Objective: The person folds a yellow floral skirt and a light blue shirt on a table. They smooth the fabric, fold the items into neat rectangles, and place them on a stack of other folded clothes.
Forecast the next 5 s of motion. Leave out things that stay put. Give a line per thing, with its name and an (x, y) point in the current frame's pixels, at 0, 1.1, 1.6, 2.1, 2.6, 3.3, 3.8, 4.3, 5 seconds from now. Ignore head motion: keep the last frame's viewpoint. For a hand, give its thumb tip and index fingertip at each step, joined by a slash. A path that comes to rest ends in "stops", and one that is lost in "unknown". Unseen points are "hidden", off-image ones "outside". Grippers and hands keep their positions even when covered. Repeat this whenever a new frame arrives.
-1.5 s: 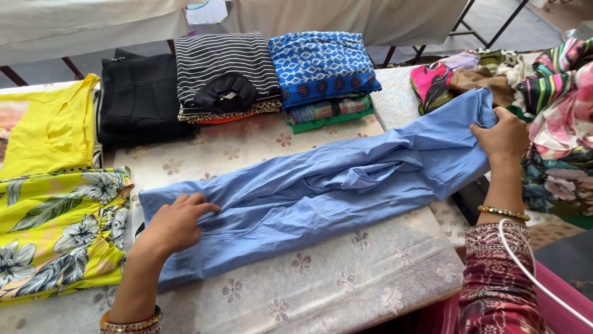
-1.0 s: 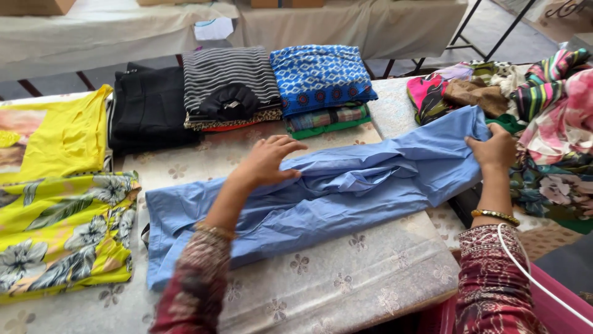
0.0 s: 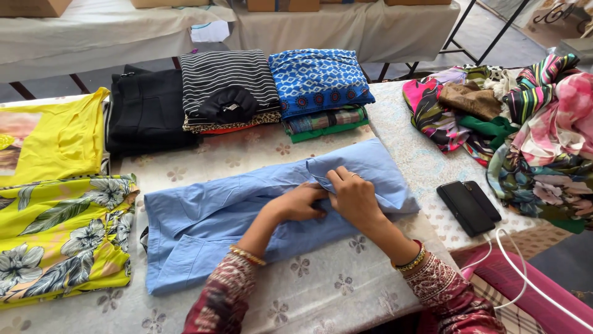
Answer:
light blue shirt: (283, 212) (290, 209) (287, 211) (285, 210) (285, 210) (265, 198) (230, 215) (225, 216) (236, 215)
left hand: (323, 214)/(328, 200) (280, 186)/(296, 166) (286, 193)/(293, 185) (316, 193)/(323, 181) (324, 207)/(317, 178) (288, 196)/(286, 170) (188, 222)/(157, 191) (168, 227)/(165, 192) (192, 202)/(191, 183)
right hand: (331, 191)/(331, 178) (318, 221)/(310, 191) (318, 202)/(314, 190) (307, 222)/(307, 204) (376, 201)/(388, 170) (294, 173)/(289, 135) (225, 221)/(214, 194) (240, 279)/(223, 245) (243, 233)/(229, 228)

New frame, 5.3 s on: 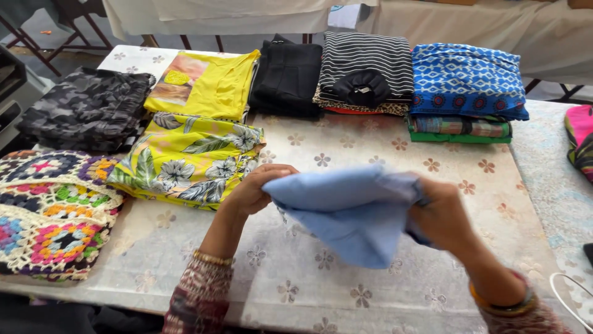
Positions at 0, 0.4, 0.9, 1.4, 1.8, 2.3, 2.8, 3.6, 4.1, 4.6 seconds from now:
light blue shirt: (352, 212) (380, 206) (376, 210) (377, 212) (378, 206) (377, 202) (379, 203) (371, 206) (373, 209) (373, 229)
left hand: (290, 177)/(304, 179) (319, 153)/(329, 162) (331, 163)/(324, 146) (335, 158)/(337, 139) (318, 141)/(318, 139) (332, 147)/(332, 146) (336, 144)/(330, 136) (325, 248)/(329, 252) (327, 261)/(328, 257) (314, 192)/(310, 171)
right hand: (392, 202)/(386, 179) (413, 197)/(416, 181) (404, 176)/(414, 153) (409, 169)/(412, 152) (411, 165)/(422, 147) (334, 264)/(320, 224) (336, 270)/(320, 229) (436, 255)/(430, 240) (436, 268)/(436, 242) (435, 217)/(445, 188)

